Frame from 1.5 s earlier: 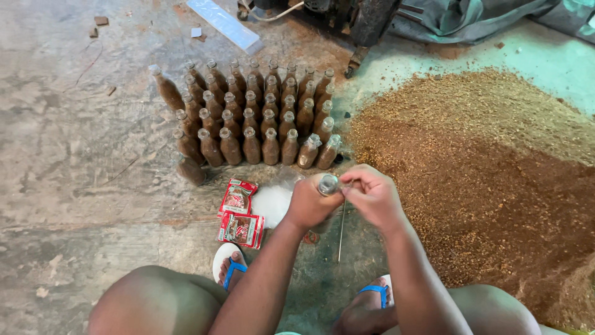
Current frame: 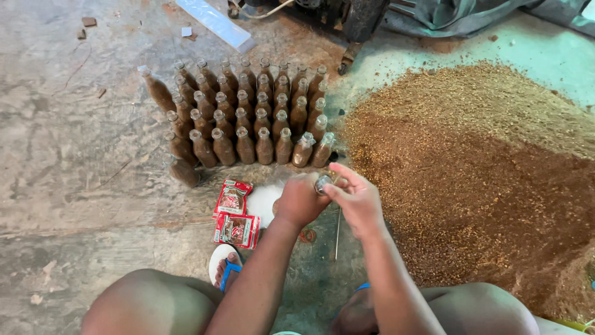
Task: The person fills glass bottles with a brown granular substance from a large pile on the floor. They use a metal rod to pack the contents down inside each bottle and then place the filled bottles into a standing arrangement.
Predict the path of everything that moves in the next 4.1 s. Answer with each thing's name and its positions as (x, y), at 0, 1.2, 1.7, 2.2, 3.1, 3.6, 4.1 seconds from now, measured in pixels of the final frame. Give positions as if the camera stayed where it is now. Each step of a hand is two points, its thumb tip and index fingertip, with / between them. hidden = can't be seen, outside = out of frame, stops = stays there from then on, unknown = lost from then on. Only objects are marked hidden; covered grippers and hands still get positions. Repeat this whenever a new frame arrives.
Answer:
filled glass bottle: (321, 188) (328, 199) (324, 197) (315, 213) (313, 99) (300, 115) (296, 129)
thin rubber band: (332, 181) (330, 192) (325, 197) (315, 212) hidden hidden hidden
left hand: (331, 186)/(317, 189) (341, 206)/(330, 176) (342, 199)/(331, 173) (323, 217)/(313, 197) (307, 169)/(295, 161) (294, 148)/(285, 144) (291, 148)/(279, 134)
right hand: (324, 190)/(333, 164) (318, 207)/(319, 198) (332, 191)/(322, 176) (304, 218)/(313, 204) (317, 86)/(320, 70) (301, 111)/(301, 98) (297, 132)/(297, 125)

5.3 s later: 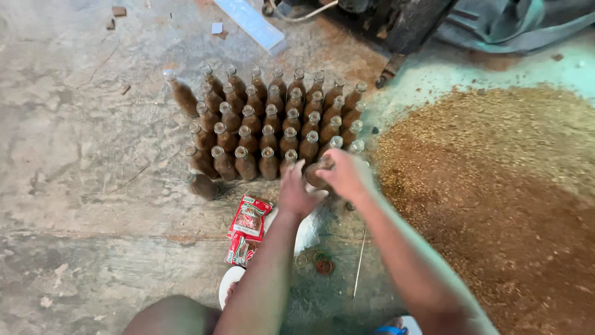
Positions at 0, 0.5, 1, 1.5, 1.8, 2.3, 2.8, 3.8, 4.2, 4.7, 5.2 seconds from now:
filled glass bottle: (318, 173) (342, 186) (361, 209) (383, 198) (365, 198) (367, 196) (363, 202) (365, 200) (361, 200) (362, 191) (359, 216)
left hand: (324, 193)/(303, 161) (358, 216)/(349, 192) (372, 251)/(371, 213) (370, 206)/(355, 183) (335, 209)/(328, 203) (334, 207)/(330, 203) (328, 206)/(322, 202) (334, 209)/(328, 204) (328, 208)/(324, 203) (359, 204)/(350, 188) (386, 230)/(380, 205)
right hand: (317, 178)/(323, 163) (396, 209)/(371, 175) (424, 223)/(414, 159) (379, 199)/(385, 196) (359, 193)/(368, 209) (364, 193)/(372, 204) (361, 200)/(365, 203) (362, 193)/(370, 211) (361, 205)/(361, 208) (362, 201)/(369, 200) (421, 224)/(397, 201)

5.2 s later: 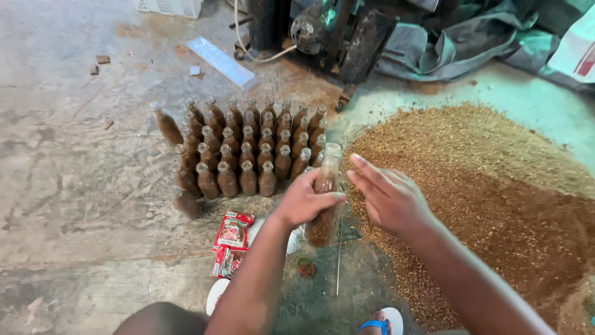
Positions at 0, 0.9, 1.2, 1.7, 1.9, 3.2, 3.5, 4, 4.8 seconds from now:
filled glass bottle: (324, 197) (329, 206) (319, 229) (316, 229) (316, 232) (303, 249) (303, 249) (308, 242) (318, 230)
small clear plastic sheet: hidden hidden hidden hidden hidden (295, 235) (300, 234) (321, 228) (327, 225)
left hand: (345, 201)/(339, 184) (339, 222)/(327, 206) (284, 244)/(281, 237) (280, 246)/(273, 232) (279, 238)/(280, 234) (287, 246)/(290, 240) (296, 236)/(293, 233) (309, 223)/(303, 223) (329, 235)/(328, 221)
right hand: (369, 191)/(348, 173) (321, 216)/(326, 206) (320, 229)/(324, 226) (312, 238)/(318, 223) (316, 242)/(323, 226) (298, 236)/(296, 238) (302, 239)/(303, 240) (334, 231)/(330, 238) (334, 227)/(328, 233)

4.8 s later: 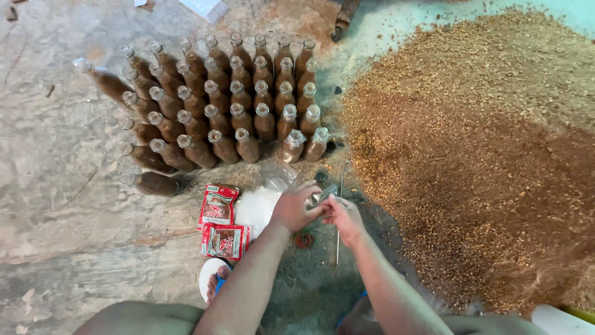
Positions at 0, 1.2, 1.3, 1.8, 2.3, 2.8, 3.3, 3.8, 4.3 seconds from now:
filled glass bottle: (311, 202) (312, 203) (313, 203) (314, 203) (313, 202) (295, 198) (295, 209) (284, 218) (289, 210)
small clear plastic sheet: (322, 195) (315, 199) (317, 199) (317, 200) (316, 197) (297, 185) (294, 185) (284, 193) (289, 183)
green rubber band: hidden hidden hidden hidden hidden hidden (301, 242) (307, 240) (322, 221)
left hand: (324, 208)/(322, 191) (331, 208)/(327, 196) (332, 209)/(327, 201) (332, 200)/(328, 197) (331, 199)/(324, 200) (307, 192)/(301, 195) (310, 193)/(300, 198) (300, 202)/(290, 206) (305, 190)/(295, 195)
right hand: (330, 196)/(324, 203) (316, 207)/(318, 194) (326, 207)/(321, 197) (324, 202)/(322, 197) (321, 197)/(319, 194) (306, 240)/(308, 238) (303, 244)/(302, 242) (307, 243)/(306, 241) (320, 232)/(312, 211)

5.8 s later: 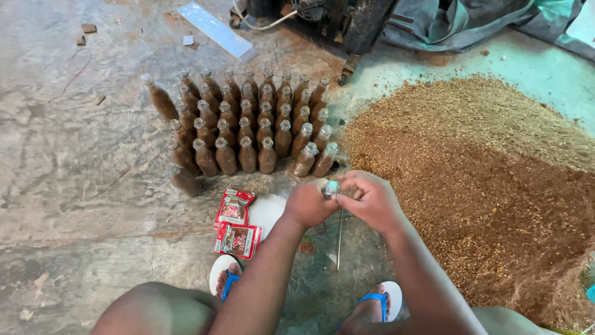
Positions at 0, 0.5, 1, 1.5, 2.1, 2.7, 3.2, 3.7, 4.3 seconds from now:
filled glass bottle: (325, 197) (336, 196) (317, 194) (315, 196) (330, 195) (352, 214) (340, 223) (329, 219) (351, 218)
small clear plastic sheet: (331, 189) (341, 192) (314, 166) (308, 166) (337, 185) (358, 212) (341, 196) (341, 186) (357, 216)
green rubber band: (338, 193) (336, 193) (343, 187) (342, 180) (343, 190) (354, 206) (364, 199) (352, 194) (356, 214)
left hand: (341, 197)/(328, 201) (338, 202)/(338, 201) (334, 176)/(327, 178) (325, 178)/(320, 178) (342, 196)/(332, 193) (373, 217)/(352, 213) (356, 207)/(342, 210) (355, 200)/(344, 201) (368, 224)/(354, 220)
right hand: (336, 198)/(341, 188) (333, 203)/(331, 180) (353, 197)/(361, 206) (393, 187)/(400, 176) (323, 205)/(352, 170) (347, 187)/(347, 189) (395, 186)/(379, 183) (337, 214)/(352, 187) (348, 204)/(344, 201)

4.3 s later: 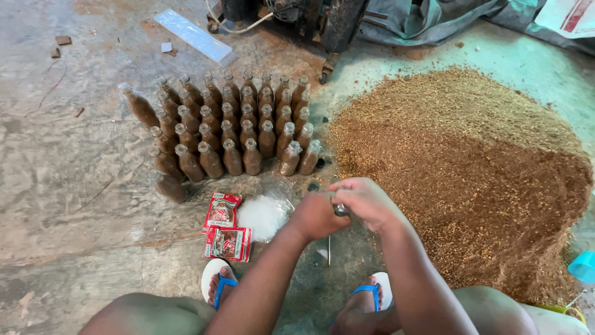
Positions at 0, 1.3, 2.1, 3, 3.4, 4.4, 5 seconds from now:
filled glass bottle: (336, 211) (319, 203) (312, 187) (269, 158) stops
filled glass bottle: (267, 139) (267, 139) (267, 139) (267, 139) (267, 139) (275, 95) (322, 142)
small clear plastic sheet: (341, 208) (322, 180) (309, 168) (271, 146) (272, 147) (273, 141) (273, 141)
green rubber band: (339, 207) (322, 187) (310, 174) hidden hidden hidden hidden
left hand: (352, 216)/(339, 213) (351, 192)/(338, 168) (329, 199)/(317, 193) (278, 169)/(272, 162) (278, 166)/(265, 165) (278, 156)/(262, 150) (344, 168)/(316, 131)
right hand: (331, 198)/(327, 195) (305, 226)/(318, 195) (321, 202)/(314, 169) (269, 153)/(271, 146) (267, 153)/(271, 144) (278, 79)/(283, 75) (319, 145)/(314, 117)

